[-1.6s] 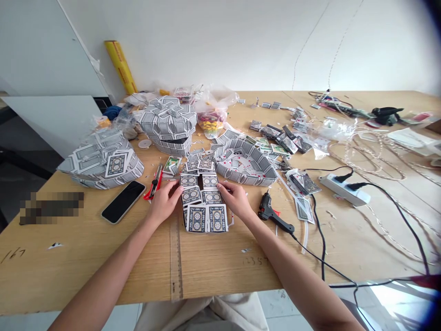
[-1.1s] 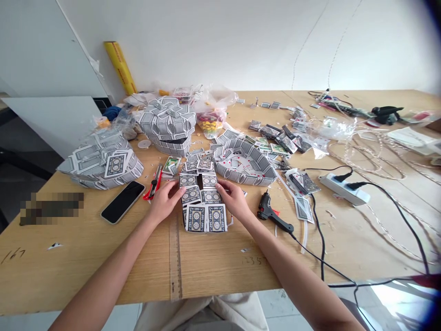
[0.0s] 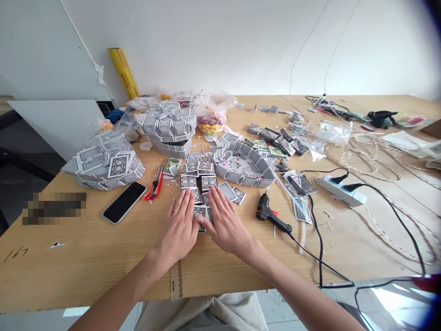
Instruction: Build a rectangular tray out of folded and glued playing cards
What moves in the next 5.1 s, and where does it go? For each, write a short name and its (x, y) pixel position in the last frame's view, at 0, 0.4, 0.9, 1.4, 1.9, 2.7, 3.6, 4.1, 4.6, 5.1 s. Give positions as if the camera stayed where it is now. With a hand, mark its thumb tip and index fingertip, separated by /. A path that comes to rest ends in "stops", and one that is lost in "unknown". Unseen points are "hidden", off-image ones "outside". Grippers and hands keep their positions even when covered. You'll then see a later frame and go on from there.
left hand: (197, 216)/(196, 193) (201, 198)/(192, 173) (196, 178)/(193, 165) (181, 180)/(179, 175) (182, 187)/(183, 194) (184, 188)/(184, 195) (188, 160)/(193, 158) (191, 163)/(193, 166) stops
right hand: (197, 219)/(206, 190) (202, 195)/(210, 169) (192, 177)/(200, 164) (225, 177)/(215, 177) (216, 182)/(216, 190) (213, 182)/(215, 191) (187, 231)/(182, 210) (187, 228)/(182, 225) (189, 228)/(181, 222) (191, 232)/(185, 216)

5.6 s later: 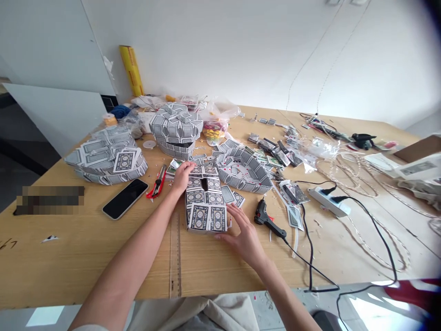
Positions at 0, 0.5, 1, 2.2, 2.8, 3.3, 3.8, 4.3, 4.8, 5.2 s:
rectangular playing-card tray: (205, 195) (205, 196) (203, 199) (203, 194) (202, 195) (200, 196) (198, 194) (198, 194) (191, 194) (189, 189)
left hand: (193, 165)/(196, 167) (214, 165)/(210, 167) (216, 171)/(213, 170) (191, 169)/(194, 164) (192, 170)/(194, 168) (190, 169)/(192, 167) (188, 170)/(189, 168) (191, 169)/(190, 168) (178, 169)/(178, 172) (173, 167)/(177, 170)
right hand: (216, 233)/(225, 205) (218, 234)/(221, 213) (217, 231)/(220, 217) (215, 234)/(218, 213) (216, 230)/(219, 211) (228, 215)/(221, 208) (221, 203)/(219, 199) (220, 200)/(219, 195) (207, 201)/(207, 196) (203, 192)/(204, 188)

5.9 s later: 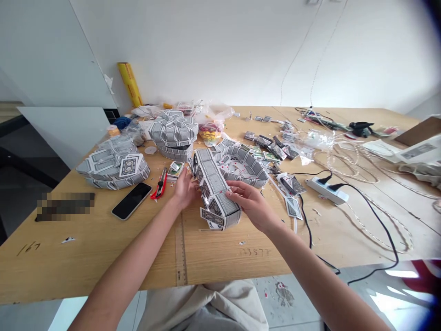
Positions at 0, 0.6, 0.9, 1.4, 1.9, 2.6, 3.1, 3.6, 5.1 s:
rectangular playing-card tray: (214, 188) (211, 198) (213, 204) (211, 210) (211, 210) (209, 211) (209, 210) (207, 208) (206, 205)
left hand: (186, 166)/(201, 173) (187, 171)/(198, 176) (188, 173)/(192, 179) (189, 188)/(188, 184) (202, 232)/(221, 232) (194, 229)/(205, 237) (195, 241)/(210, 242) (222, 244)/(219, 248) (219, 240)/(216, 248)
right hand: (225, 193)/(223, 185) (218, 219)/(212, 209) (217, 234)/(209, 224) (239, 234)/(236, 220) (242, 230)/(238, 221) (240, 241)/(234, 235) (240, 238)/(235, 228) (234, 244)/(234, 243) (226, 245)/(235, 227)

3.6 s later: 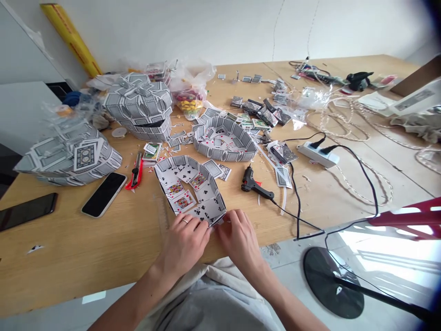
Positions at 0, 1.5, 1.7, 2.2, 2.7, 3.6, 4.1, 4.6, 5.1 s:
left hand: (208, 227)/(206, 232) (204, 224)/(202, 233) (203, 224)/(201, 233) (198, 223)/(196, 232) (196, 224)/(194, 235) (194, 224)/(192, 236) (194, 225)/(194, 234) (195, 227)/(193, 236) (197, 227)/(196, 236)
right hand: (223, 224)/(222, 222) (212, 228)/(222, 208) (213, 230)/(221, 205) (213, 221)/(215, 204) (212, 222)/(215, 202) (215, 215)/(218, 198) (212, 217)/(214, 199) (211, 220)/(213, 198) (218, 214)/(223, 205)

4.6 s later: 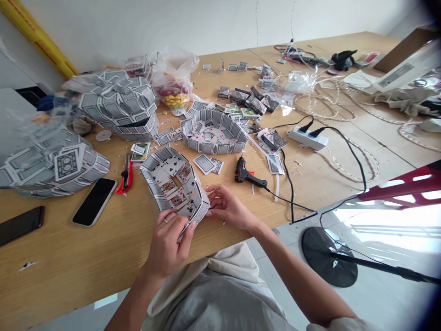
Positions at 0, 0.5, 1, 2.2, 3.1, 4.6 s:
rectangular playing-card tray: (176, 186) (177, 187) (182, 186) (182, 193) (179, 197) (178, 197)
left hand: (191, 224)/(190, 233) (193, 224)/(192, 233) (203, 223)/(203, 229) (167, 207)/(159, 186) (174, 188)/(158, 172) (174, 200)/(178, 202)
right hand: (206, 215)/(206, 193) (212, 209)/(217, 199) (216, 203)/(222, 200) (200, 185)/(195, 174) (171, 186)/(176, 163) (187, 184)/(184, 191)

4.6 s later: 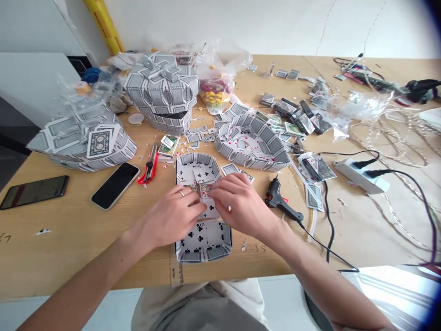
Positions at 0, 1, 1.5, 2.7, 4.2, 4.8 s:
left hand: (197, 209)/(199, 212) (192, 210)/(196, 217) (189, 214)/(190, 220) (191, 213)/(190, 219) (192, 221)/(193, 224) (191, 192)/(195, 193)
right hand: (216, 197)/(211, 203) (215, 226)/(211, 227) (215, 226)/(206, 221) (209, 224)/(209, 217) (208, 226)/(208, 224) (208, 198)/(206, 200)

